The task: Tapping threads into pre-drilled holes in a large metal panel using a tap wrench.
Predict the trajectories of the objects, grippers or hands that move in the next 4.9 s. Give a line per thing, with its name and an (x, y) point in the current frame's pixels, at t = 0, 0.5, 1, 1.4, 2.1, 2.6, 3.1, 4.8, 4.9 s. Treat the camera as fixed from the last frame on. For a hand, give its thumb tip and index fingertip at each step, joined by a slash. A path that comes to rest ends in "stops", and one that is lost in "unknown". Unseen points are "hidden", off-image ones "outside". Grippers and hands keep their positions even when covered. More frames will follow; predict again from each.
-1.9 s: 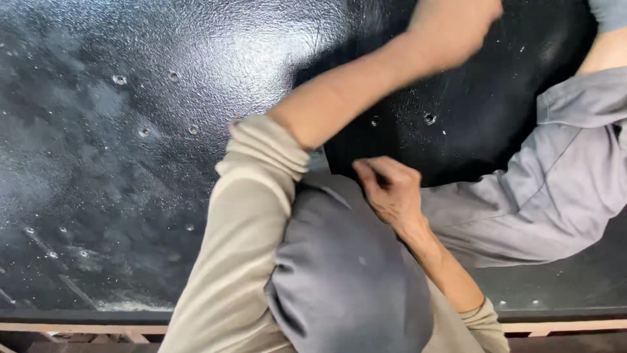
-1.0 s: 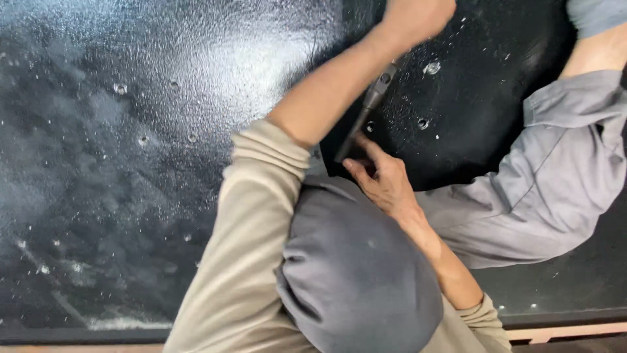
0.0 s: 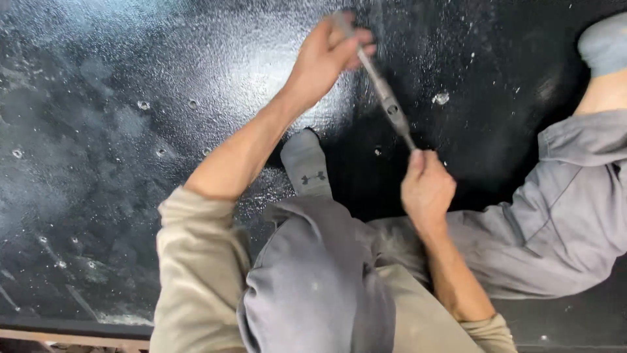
steel tap wrench with tap: (392, 110) (389, 108) (389, 113) (393, 104) (385, 95) (388, 101) (389, 101) (386, 109) (383, 116)
left hand: (361, 44)/(356, 24) (464, 182)/(449, 156) (331, 182)/(342, 173) (302, 103)/(303, 83) (498, 122)/(490, 95) (302, 88)/(304, 76) (459, 2)/(445, 27) (461, 3)/(451, 26) (456, 6)/(446, 32)
right hand: (416, 148)/(418, 158) (379, 203)/(367, 192) (428, 46)/(436, 50) (449, 95)/(456, 108) (304, 122)/(318, 110) (436, 81)/(450, 68) (342, 145)/(342, 154) (347, 168)/(341, 181) (352, 172)/(345, 187)

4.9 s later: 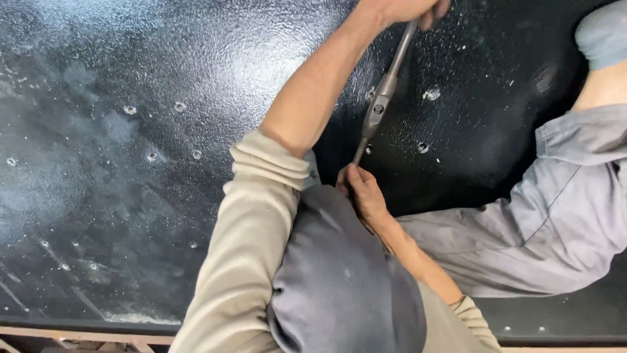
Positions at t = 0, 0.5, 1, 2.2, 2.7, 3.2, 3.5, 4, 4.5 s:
steel tap wrench with tap: (378, 108) (382, 100) hidden (377, 97) (376, 97) (377, 100) (379, 92) (380, 93) (375, 99)
left hand: outside/(444, 17) (293, 32)/(303, 19) (398, 161)/(390, 159) (368, 184)/(367, 181) (339, 102)/(343, 79) (316, 137)/(334, 126) (322, 97)/(322, 77) (259, 75)/(262, 65) (266, 75)/(269, 66)
right hand: (348, 167)/(341, 182) (446, 116)/(448, 125) unknown

